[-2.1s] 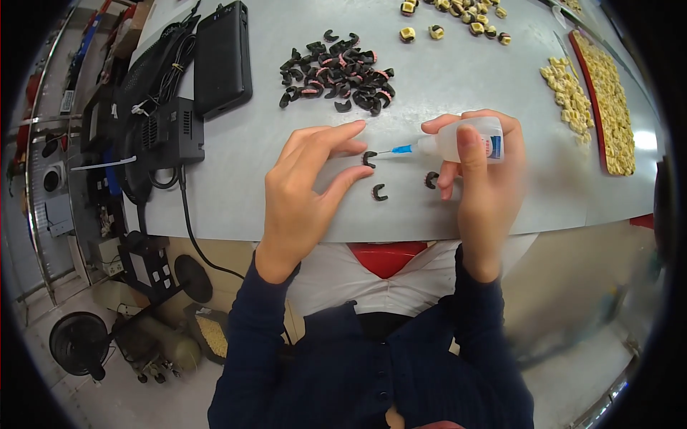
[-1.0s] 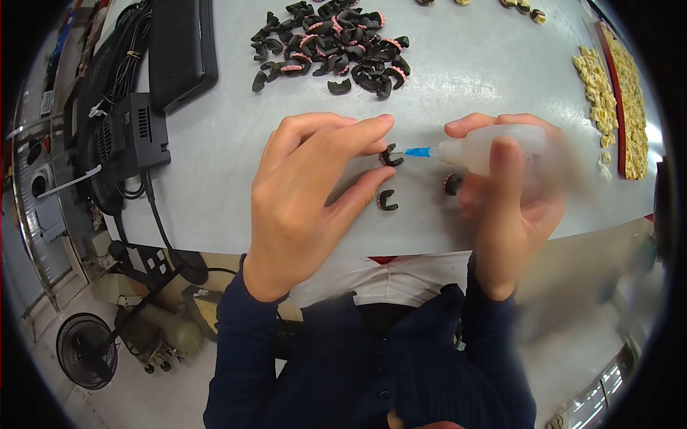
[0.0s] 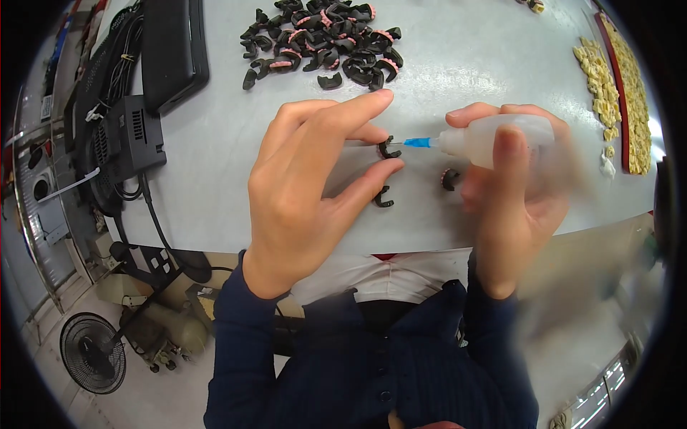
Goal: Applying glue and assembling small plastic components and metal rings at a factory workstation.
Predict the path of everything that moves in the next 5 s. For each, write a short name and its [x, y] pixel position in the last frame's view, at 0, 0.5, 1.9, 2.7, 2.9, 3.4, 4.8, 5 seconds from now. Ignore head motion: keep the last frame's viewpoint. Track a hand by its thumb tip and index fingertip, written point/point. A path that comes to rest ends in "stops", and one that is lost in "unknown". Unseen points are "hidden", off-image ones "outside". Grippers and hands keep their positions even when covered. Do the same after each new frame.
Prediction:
glue bottle with blue needle tip: [488, 142] [491, 138] [537, 145] [547, 156] [547, 159] [587, 154] [531, 107] [530, 107]
left hand: [378, 162]/[380, 93] [377, 162]/[374, 93] [323, 106]/[333, 71] [356, 115]/[390, 102] [354, 109]/[375, 96] [395, 126]/[425, 113] [427, 134]/[455, 85] [427, 135]/[453, 86]
right hand: [520, 123]/[502, 103] [522, 124]/[507, 103] [574, 139]/[551, 119] [570, 139]/[553, 124] [564, 143]/[550, 130] [603, 140]/[589, 126] [550, 86]/[532, 76] [551, 88]/[534, 76]

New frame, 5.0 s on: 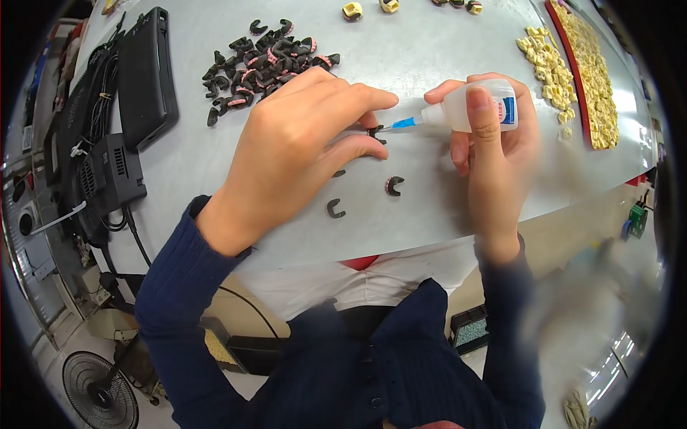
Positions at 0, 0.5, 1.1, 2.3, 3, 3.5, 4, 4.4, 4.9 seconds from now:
glue bottle with blue needle tip: [464, 108] [467, 111] [472, 113] [502, 97] stops
black C-shaped plastic piece: [376, 134] [376, 133] [373, 133] [355, 106] [400, 142] [413, 161] [442, 134] [474, 135] [469, 148]
small cream plastic piece: hidden hidden hidden hidden [453, 148] [425, 161] [446, 142] [471, 138] [466, 151]
left hand: [374, 148]/[391, 101] [373, 147]/[393, 101] [370, 145]/[390, 99] [361, 124]/[351, 79] [400, 165]/[400, 132] [410, 192]/[404, 162] [392, 176]/[383, 126] [333, 195]/[319, 149] [322, 179]/[319, 156]
right hand: [482, 87]/[470, 78] [486, 87]/[472, 80] [478, 91]/[476, 88] [560, 127]/[567, 125] [465, 166]/[472, 137] [433, 170]/[433, 138] [440, 166]/[426, 120] [477, 146]/[468, 132] [485, 164]/[480, 151]

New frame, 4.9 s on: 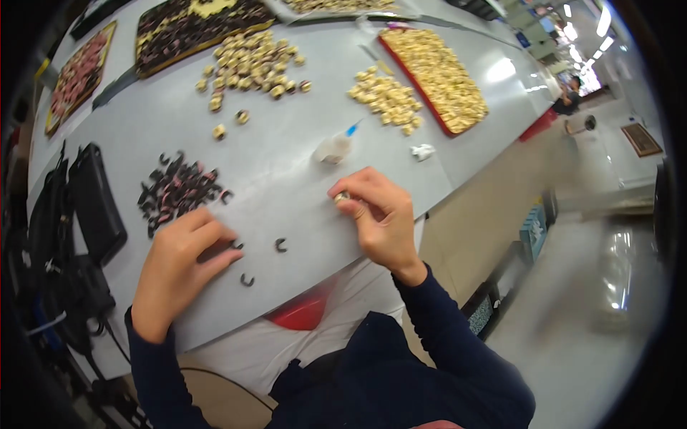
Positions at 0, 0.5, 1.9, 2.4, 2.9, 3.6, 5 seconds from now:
black C-shaped plastic piece: [236, 245] [242, 236] [244, 228] stops
black C-shaped plastic piece: [342, 195] hidden [326, 93] stops
small cream plastic piece: [340, 198] [397, 171] [326, 93] stops
left hand: [235, 258]/[227, 242] [236, 248]/[230, 234] [242, 236]/[244, 226] [244, 235]/[246, 224] [245, 232]/[246, 222] [183, 180]/[207, 154] [191, 201]/[203, 190]
right hand: [352, 202]/[340, 195] [401, 169]/[396, 161] [411, 123]/[419, 110] [411, 123]/[417, 111] [411, 123]/[417, 111] [419, 121]/[425, 111] [414, 169]/[417, 151]

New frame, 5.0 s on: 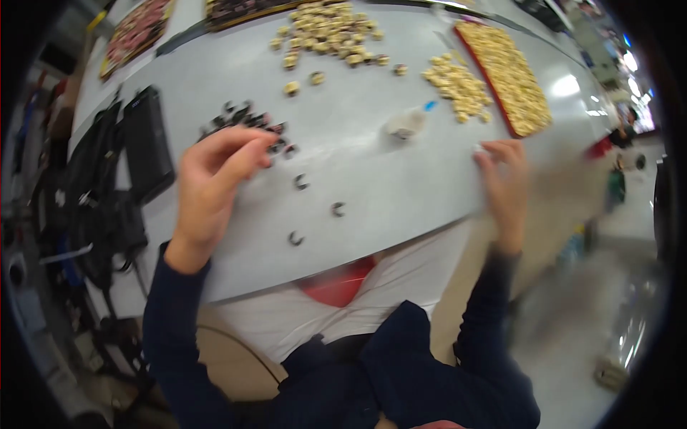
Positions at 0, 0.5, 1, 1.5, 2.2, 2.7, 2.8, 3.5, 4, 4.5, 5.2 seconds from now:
crumpled white tissue: [480, 150] [299, 154] [282, 162] [300, 160] [340, 158] [349, 161] [350, 161] [352, 166] [351, 167] stops
left hand: [255, 146]/[268, 139] [281, 152]/[294, 140] [261, 176]/[278, 165] [260, 177]/[292, 148] [280, 178]/[316, 148] [283, 172]/[322, 153] [289, 169]/[324, 152] [293, 166]/[322, 154] [292, 162]/[323, 154] stops
right hand: [475, 161]/[481, 142] [299, 169]/[308, 141] [298, 163]/[301, 150] [308, 163]/[314, 145] [340, 173]/[347, 134] [347, 177]/[359, 138] [351, 178]/[360, 138] [354, 180]/[361, 144] [355, 180]/[363, 148] unknown

